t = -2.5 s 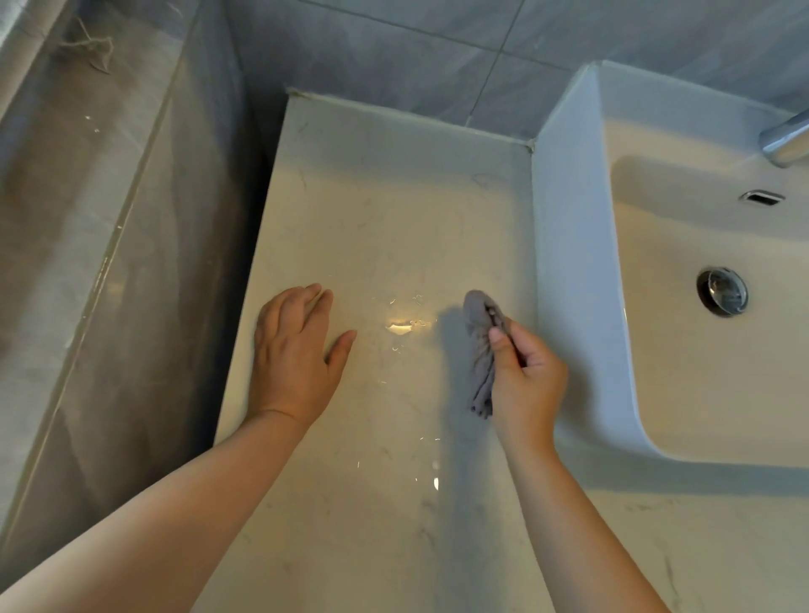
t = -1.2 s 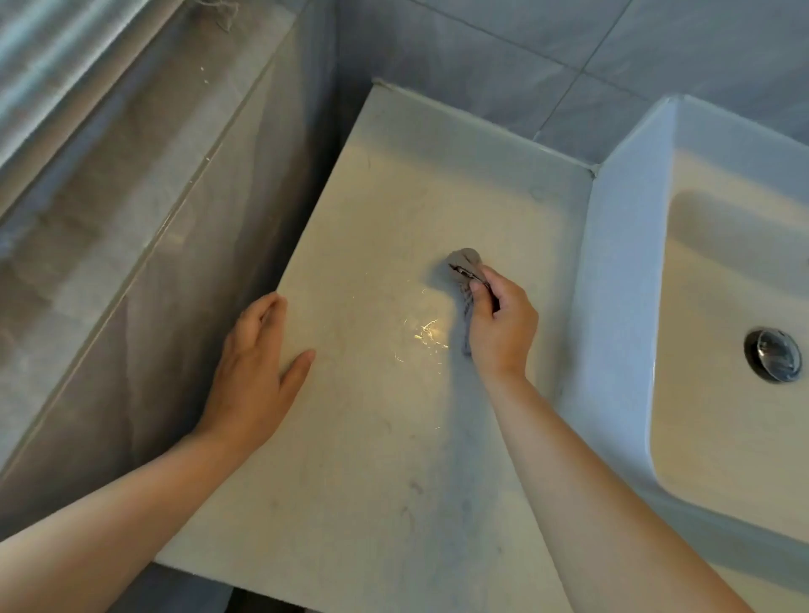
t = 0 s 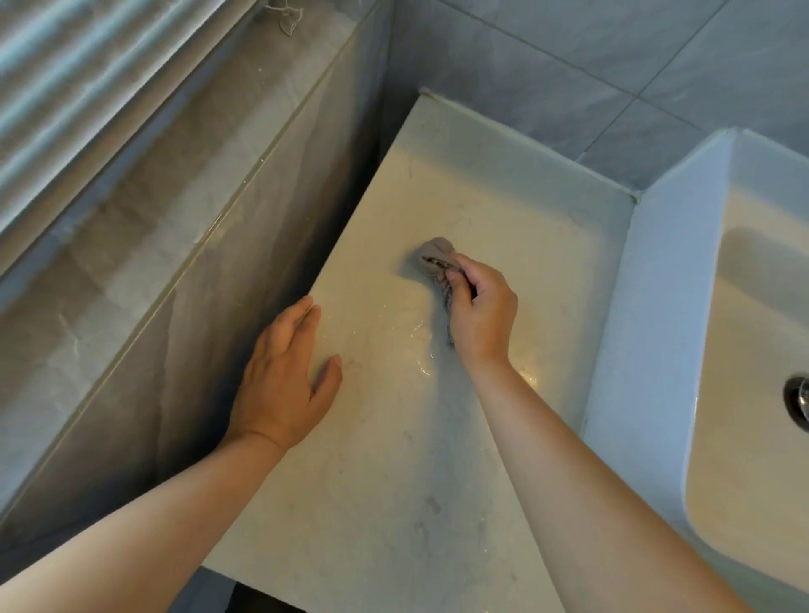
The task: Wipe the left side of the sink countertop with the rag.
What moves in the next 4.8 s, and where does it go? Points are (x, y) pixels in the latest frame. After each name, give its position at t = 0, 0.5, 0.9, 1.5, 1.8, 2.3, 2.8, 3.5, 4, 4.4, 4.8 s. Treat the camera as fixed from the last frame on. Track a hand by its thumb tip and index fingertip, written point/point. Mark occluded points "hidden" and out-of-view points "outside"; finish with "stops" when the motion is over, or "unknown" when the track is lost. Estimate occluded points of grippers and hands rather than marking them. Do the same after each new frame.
gray cleaning rag: (441, 269) (392, 339) (445, 238) (351, 313) (382, 222) (311, 267) (280, 338) (339, 333) (435, 334) (435, 339) (381, 424)
left hand: (337, 356)/(314, 308) (313, 342)/(291, 302) (298, 360)/(306, 354) (295, 361)/(303, 355) (293, 359)/(300, 348) (289, 366)/(293, 350) (268, 425)/(259, 389) (271, 422)/(268, 403) (271, 423)/(271, 400) (272, 421)/(258, 381) (311, 471)/(294, 406)
right hand: (454, 275)/(450, 256) (407, 335)/(396, 316) (455, 226)/(448, 217) (365, 306)/(347, 288) (389, 211)/(378, 199) (329, 271)/(317, 256) (303, 336)/(285, 323) (358, 344)/(346, 327) (449, 326)/(440, 308) (446, 344)/(440, 322) (402, 423)/(387, 405)

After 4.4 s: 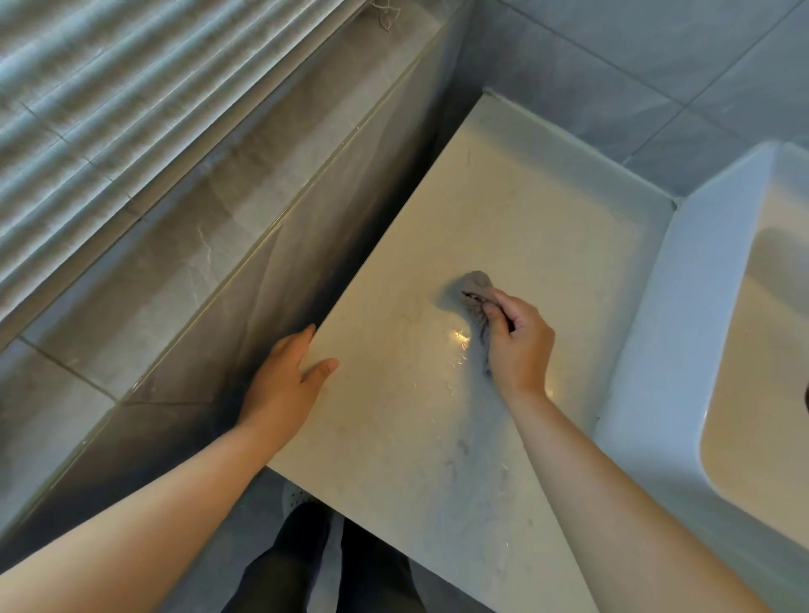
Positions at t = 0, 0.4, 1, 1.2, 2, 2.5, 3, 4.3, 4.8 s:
gray cleaning rag: (479, 303) (427, 367) (529, 340) (486, 362) (583, 380) (497, 381) (575, 401) (589, 435) (464, 425)
left hand: (332, 354)/(322, 321) (367, 393)/(352, 344) (369, 400)/(355, 344) (369, 400)/(354, 344) (401, 429)/(390, 379) (401, 435)/(392, 376) (400, 437)/(396, 375) (399, 442)/(394, 375) (400, 446)/(394, 376)
right hand: (489, 308)/(485, 288) (445, 369)/(434, 350) (542, 347)/(537, 328) (501, 380)/(495, 358) (592, 398)/(597, 381) (506, 404)/(509, 379) (597, 408)/(601, 393) (592, 446)/(597, 429) (471, 433)/(463, 428)

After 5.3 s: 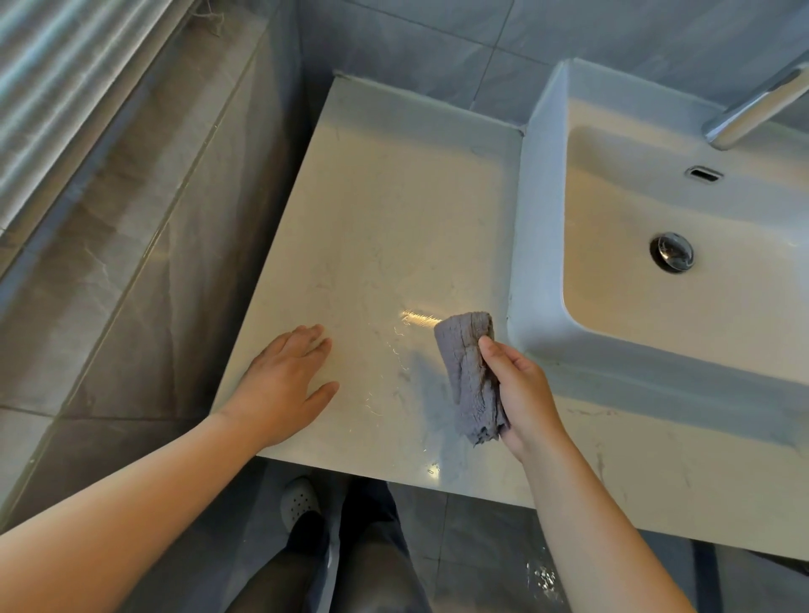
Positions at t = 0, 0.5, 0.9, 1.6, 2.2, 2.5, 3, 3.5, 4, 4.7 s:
gray cleaning rag: (470, 377) (424, 380) (432, 358) (461, 337) (429, 340) (440, 331) (445, 354) (464, 377) (476, 343) (495, 308)
left hand: (340, 376)/(329, 327) (417, 364)/(416, 364) (383, 341)/(382, 361) (395, 295)/(384, 302) (408, 317)/(419, 317) (403, 302)/(412, 307) (413, 317)/(414, 319) (439, 370)/(428, 360) (356, 366)/(354, 359) (309, 345)/(317, 339)
right hand: (478, 340)/(465, 351) (455, 344)/(432, 358) (467, 331)/(455, 356) (469, 303)/(446, 314) (441, 328)/(439, 296) (458, 312)/(442, 311) (445, 340)/(440, 353) (469, 352)/(462, 359) (464, 338)/(481, 372) (484, 318)/(492, 315)

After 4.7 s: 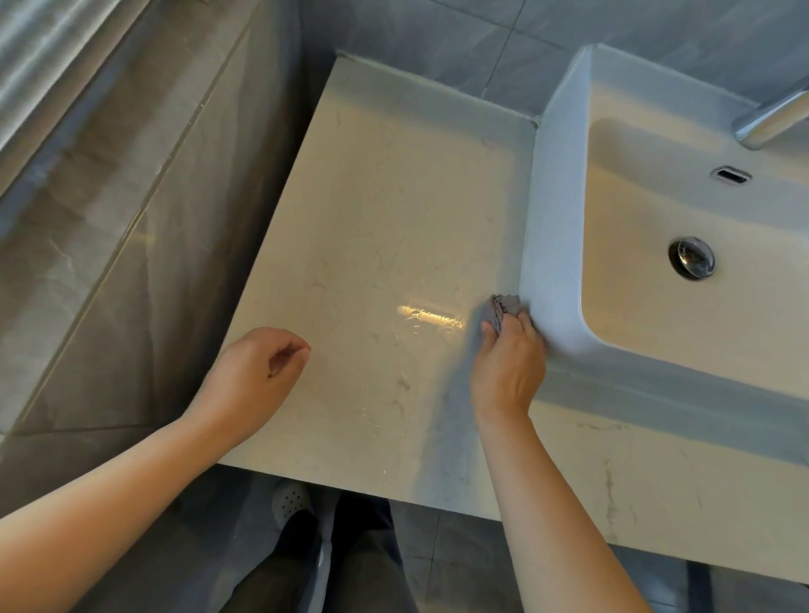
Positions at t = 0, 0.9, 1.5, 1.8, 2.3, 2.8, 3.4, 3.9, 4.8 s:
gray cleaning rag: (503, 313) (488, 310) (365, 352) (458, 304) (316, 379) (349, 313) (318, 279) (230, 375) (193, 421)
left hand: (302, 351)/(311, 343) (259, 380)/(246, 336) (236, 404)/(222, 355) (239, 410)/(218, 357) (222, 418)/(208, 369) (215, 423)/(201, 373) (201, 436)/(193, 390) (186, 447)/(192, 411) (156, 521)/(153, 486)
right hand: (492, 324)/(500, 321) (486, 320)/(490, 319) (360, 367)/(356, 357) (450, 309)/(456, 314) (308, 384)/(308, 383) (347, 316)/(353, 288) (308, 281)/(315, 252) (227, 382)/(220, 351) (185, 433)/(190, 398)

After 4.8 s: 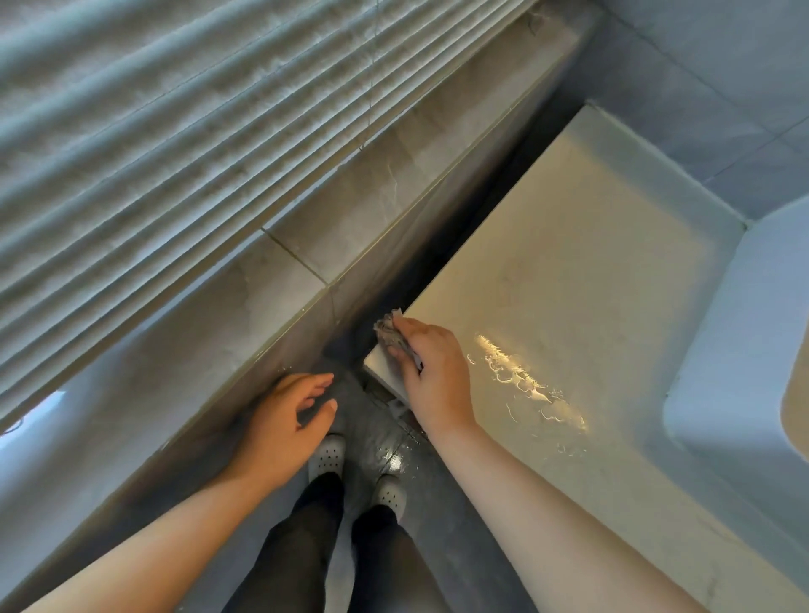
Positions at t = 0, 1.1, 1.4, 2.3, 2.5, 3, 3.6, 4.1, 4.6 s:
gray cleaning rag: (396, 341) (418, 430) (517, 405) (474, 462) (562, 389) (506, 414) (598, 373) (498, 483) (630, 394)
left hand: (331, 404)/(336, 377) (372, 402)/(376, 357) (393, 416)/(406, 371) (410, 440)/(414, 379) (410, 440)/(413, 379) (411, 439)/(412, 379) (409, 439)/(415, 379) (415, 438)/(416, 377) (452, 462)/(459, 401)
right hand: (393, 347)/(394, 323) (421, 430)/(410, 398) (511, 402)/(520, 368) (471, 460)/(473, 425) (557, 384)/(568, 354) (500, 422)/(505, 390) (597, 371)/(604, 350) (496, 483)/(494, 449) (628, 396)/(635, 374)

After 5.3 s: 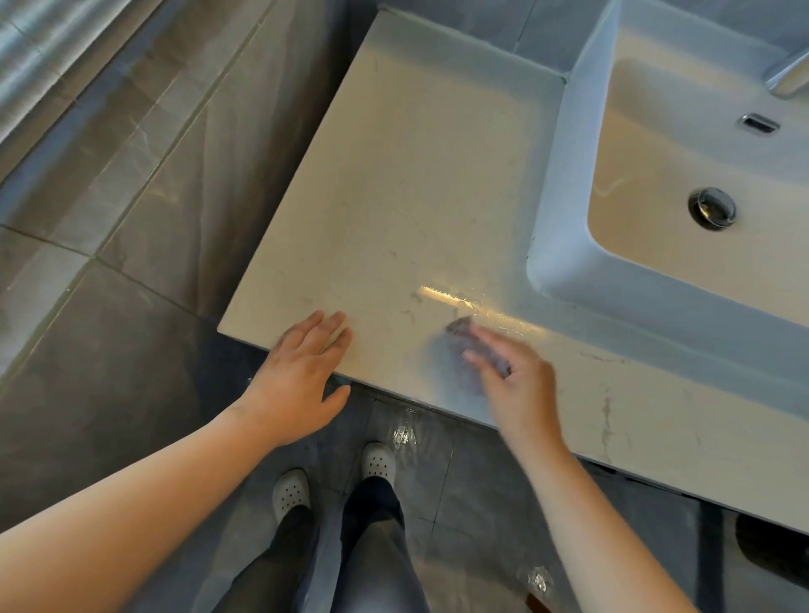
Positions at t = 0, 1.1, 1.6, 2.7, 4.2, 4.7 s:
gray cleaning rag: (470, 349) (570, 312) (438, 428) (521, 326) (448, 400) (527, 337)
left hand: (352, 382)/(348, 325) (356, 389)/(349, 328) (354, 389)/(348, 327) (354, 387)/(346, 329) (313, 385)/(315, 328) (310, 383)/(310, 335)
right hand: (467, 356)/(468, 323) (559, 313)/(568, 291) (437, 424)/(429, 394) (515, 315)/(530, 309) (448, 406)/(457, 377) (537, 326)/(538, 325)

